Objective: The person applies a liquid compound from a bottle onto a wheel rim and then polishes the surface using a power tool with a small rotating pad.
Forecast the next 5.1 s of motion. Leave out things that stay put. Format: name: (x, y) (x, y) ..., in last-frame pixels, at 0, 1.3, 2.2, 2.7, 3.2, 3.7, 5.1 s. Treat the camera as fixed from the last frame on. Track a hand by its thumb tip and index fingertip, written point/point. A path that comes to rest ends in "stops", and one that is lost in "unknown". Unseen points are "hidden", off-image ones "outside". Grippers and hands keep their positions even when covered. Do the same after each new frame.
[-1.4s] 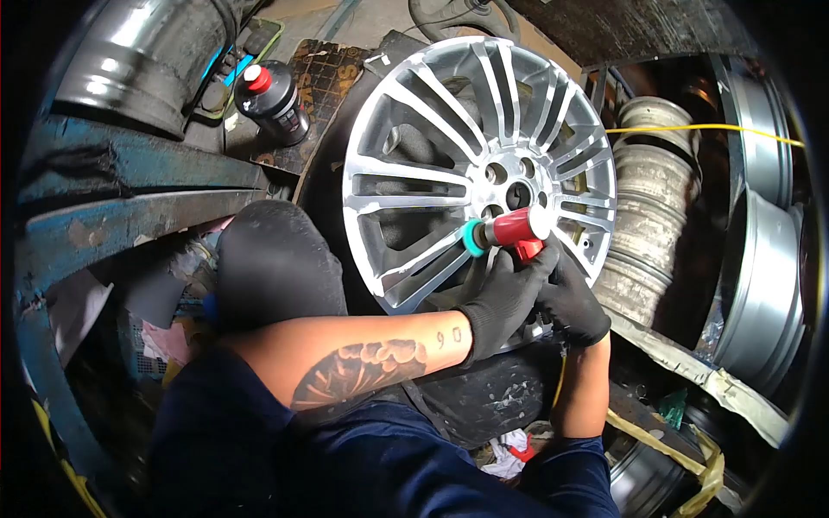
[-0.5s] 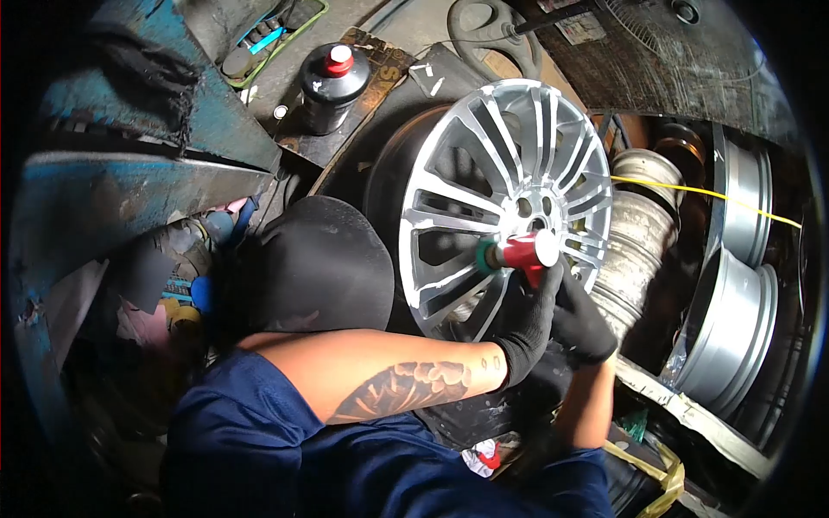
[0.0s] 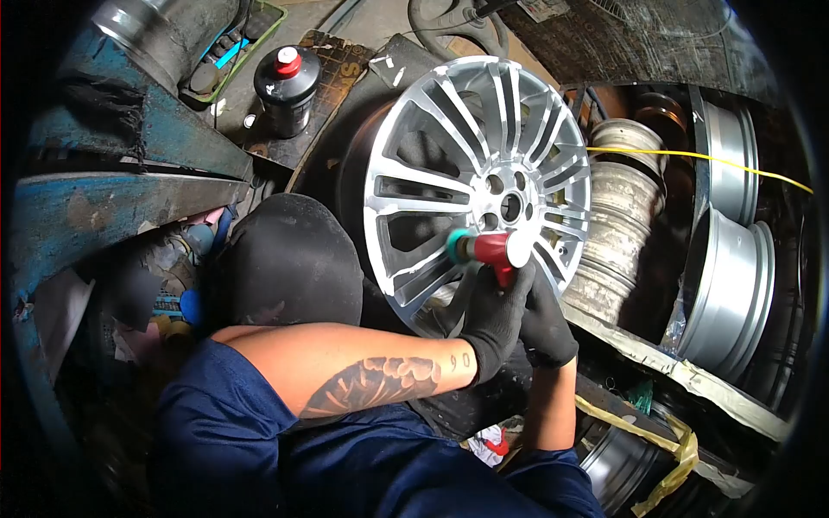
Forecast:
red mini polisher with teal pad: (496, 249) (478, 265) (482, 230) (463, 235) (439, 234) (412, 237) (468, 271)
left hand: (529, 266)/(513, 251) (505, 281)/(503, 279) (512, 241)/(525, 263) (489, 244)/(510, 261) (472, 241)/(499, 253) (450, 241)/(496, 250) (498, 312)/(493, 303)
right hand: (499, 298)/(508, 251) (491, 317)/(488, 275) (498, 279)/(490, 218) (487, 288)/(474, 211) (478, 277)/(442, 212) (471, 278)/(407, 219) (477, 315)/(489, 249)

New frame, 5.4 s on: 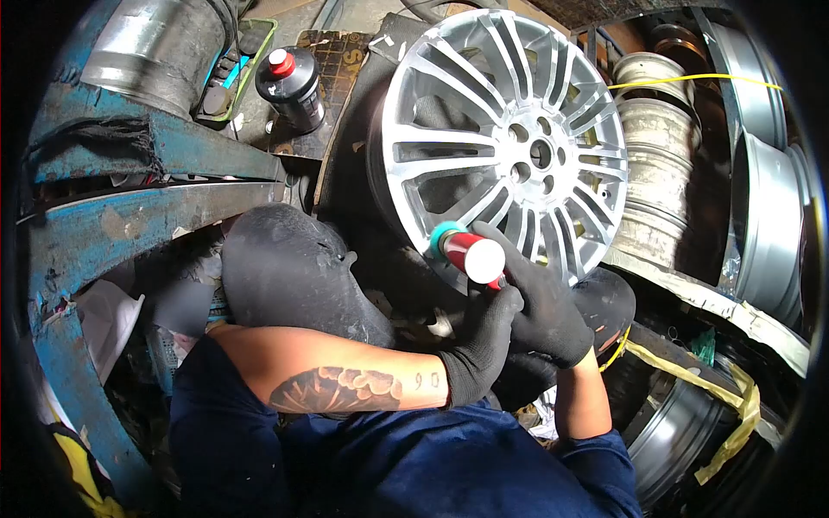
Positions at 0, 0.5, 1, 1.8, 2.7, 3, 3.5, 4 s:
red mini polisher with teal pad: (471, 255) (486, 222) (469, 209) (517, 179) (522, 160) (497, 163) (451, 196) (506, 182)
left hand: (518, 298)/(518, 285) (527, 260)/(517, 247) (527, 239)/(523, 245) (563, 213)/(555, 213) (571, 166)/(590, 210) (549, 163)/(577, 211) (502, 188)/(551, 233) (557, 207)/(556, 223)
right hand: (498, 301)/(485, 225) (503, 264)/(504, 194) (493, 254)/(480, 189) (532, 215)/(527, 163) (551, 205)/(529, 147) (535, 203)/(503, 154) (503, 230)/(453, 183) (528, 222)/(515, 164)

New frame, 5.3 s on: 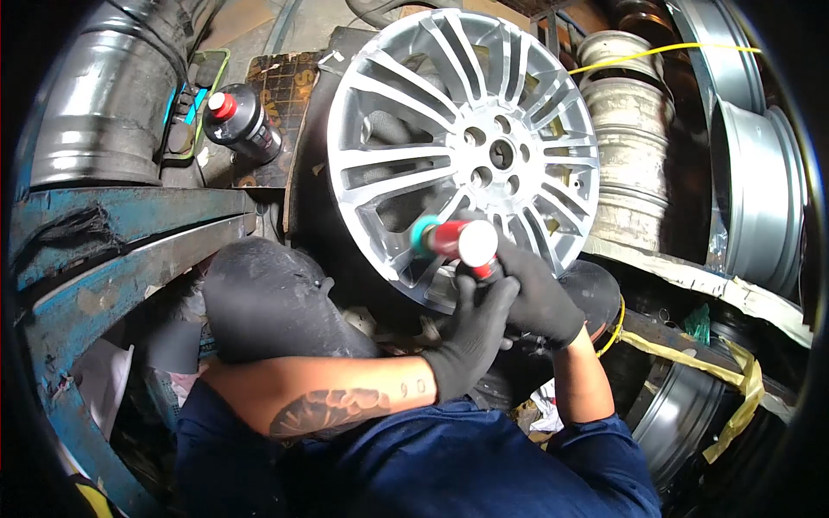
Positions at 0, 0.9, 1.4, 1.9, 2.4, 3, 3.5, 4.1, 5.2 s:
red mini polisher with teal pad: (460, 241) (454, 208) (453, 200) (500, 198) (498, 195) (501, 204) (480, 179) (492, 176) (435, 243)
left hand: (508, 277)/(495, 273) (512, 239)/(500, 248) (517, 227)/(519, 248) (552, 236)/(524, 244) (545, 234)/(525, 237) (551, 243)/(526, 246) (545, 200)/(541, 231) (544, 209)/(522, 218) (486, 282)/(494, 284)
right hand: (478, 291)/(472, 216) (473, 256)/(463, 194) (474, 245)/(466, 188) (505, 238)/(504, 202) (507, 239)/(506, 195) (510, 246)/(508, 200) (504, 223)/(486, 165) (503, 218)/(496, 165) (458, 291)/(438, 214)

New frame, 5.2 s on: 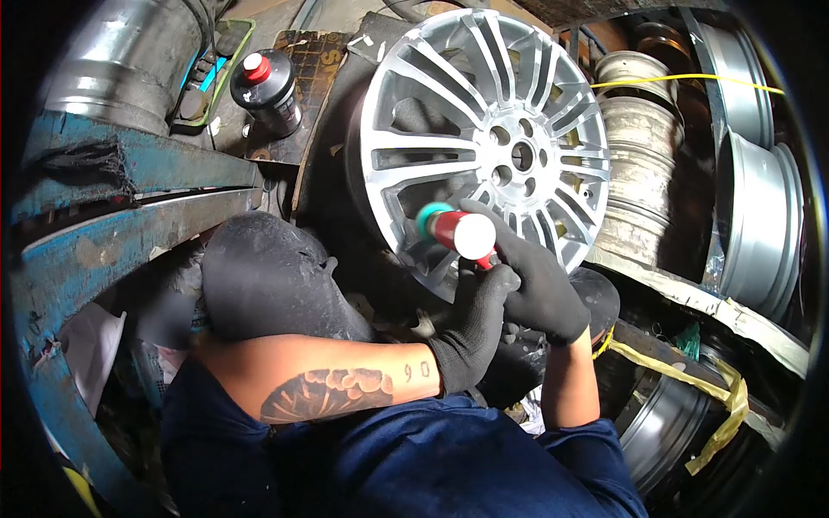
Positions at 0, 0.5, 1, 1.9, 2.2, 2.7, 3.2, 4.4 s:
red mini polisher with teal pad: (461, 232) (494, 192) (513, 190) (449, 267) (442, 274) (440, 281) (442, 282) (527, 343)
left hand: (507, 275)/(511, 279) (538, 232)/(520, 233) (551, 236)/(530, 231) (506, 299)/(511, 317) (504, 303)/(510, 321) (503, 304)/(510, 320) (502, 309)/(511, 322) (541, 394)/(536, 369)
right hand: (481, 281)/(470, 204) (501, 238)/(505, 177) (514, 228)/(519, 184) (464, 316)/(446, 239) (462, 324)/(441, 245) (470, 324)/(438, 249) (480, 326)/(443, 252) (515, 373)/(534, 345)

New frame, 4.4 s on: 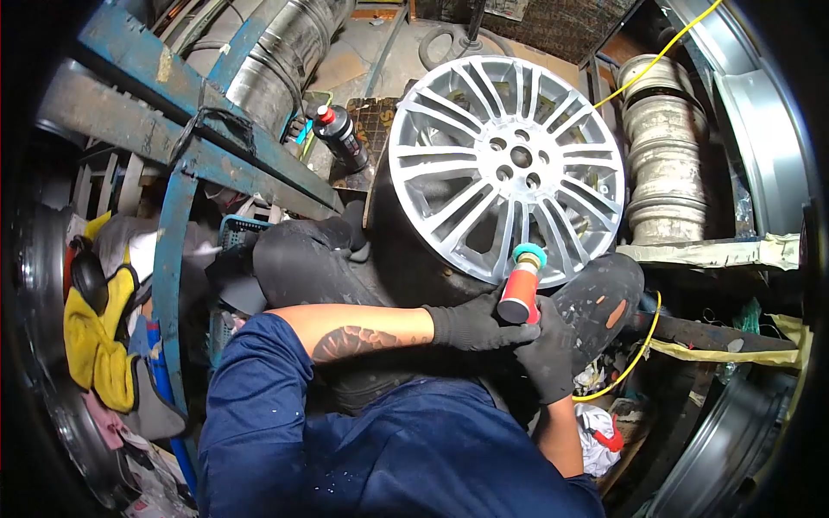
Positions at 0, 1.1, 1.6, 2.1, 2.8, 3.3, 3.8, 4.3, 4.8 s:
red mini polisher with teal pad: (519, 290) (441, 231) (436, 225) (432, 223) (430, 221) (431, 222) (433, 222) stops
left hand: (535, 339)/(536, 322) (458, 243)/(472, 245) (452, 237)/(469, 239) (449, 235)/(463, 231) (447, 230)/(463, 227) (448, 232)/(464, 229) (448, 231)/(465, 229) (452, 235)/(467, 234) (453, 233)/(472, 234)
right hand: (516, 328)/(532, 297) (450, 273)/(455, 245) (442, 264)/(446, 239) (439, 258)/(442, 232) (436, 256)/(441, 230) (437, 256)/(444, 233) (442, 257)/(448, 235) (442, 261)/(448, 237) (448, 262)/(457, 236)

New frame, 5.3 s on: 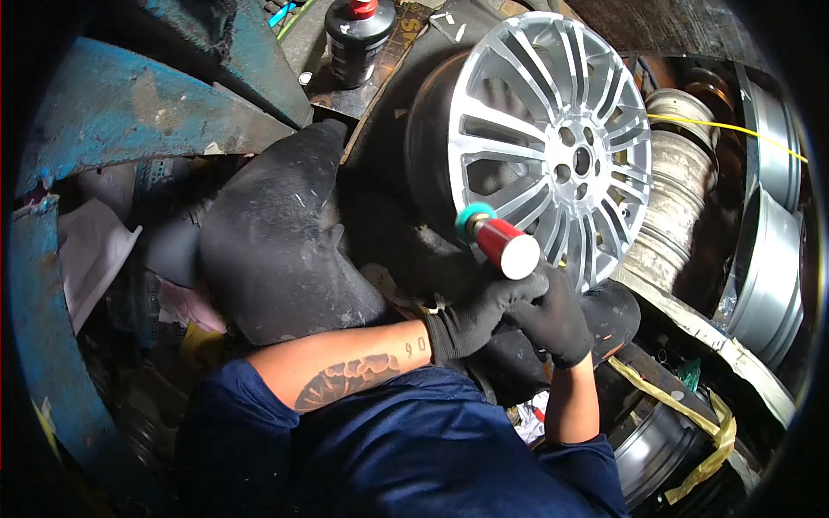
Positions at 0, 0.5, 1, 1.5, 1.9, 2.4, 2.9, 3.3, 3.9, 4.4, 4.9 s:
red mini polisher with teal pad: (504, 243) (504, 247) (504, 258) (515, 258) (503, 227) (498, 220) (497, 217) (496, 212) (497, 202) (497, 188) (494, 175)
left hand: (537, 285)/(543, 276) (536, 285)/(540, 282) (530, 302)/(537, 297) (533, 297)/(542, 290) (526, 271)/(534, 246) (528, 257)/(538, 247) (528, 261)/(535, 234) (528, 257)/(534, 231) (527, 243)/(534, 223) (530, 226)/(535, 214) (527, 211)/(536, 198)
right hand: (507, 302)/(510, 262) (506, 306)/(508, 270) (506, 318)/(510, 275) (515, 314)/(522, 279) (508, 286)/(512, 244) (508, 282)/(518, 235) (508, 279)/(513, 234) (505, 275)/(510, 228) (509, 264)/(517, 220) (506, 251)/(511, 216) (504, 238)/(508, 203)

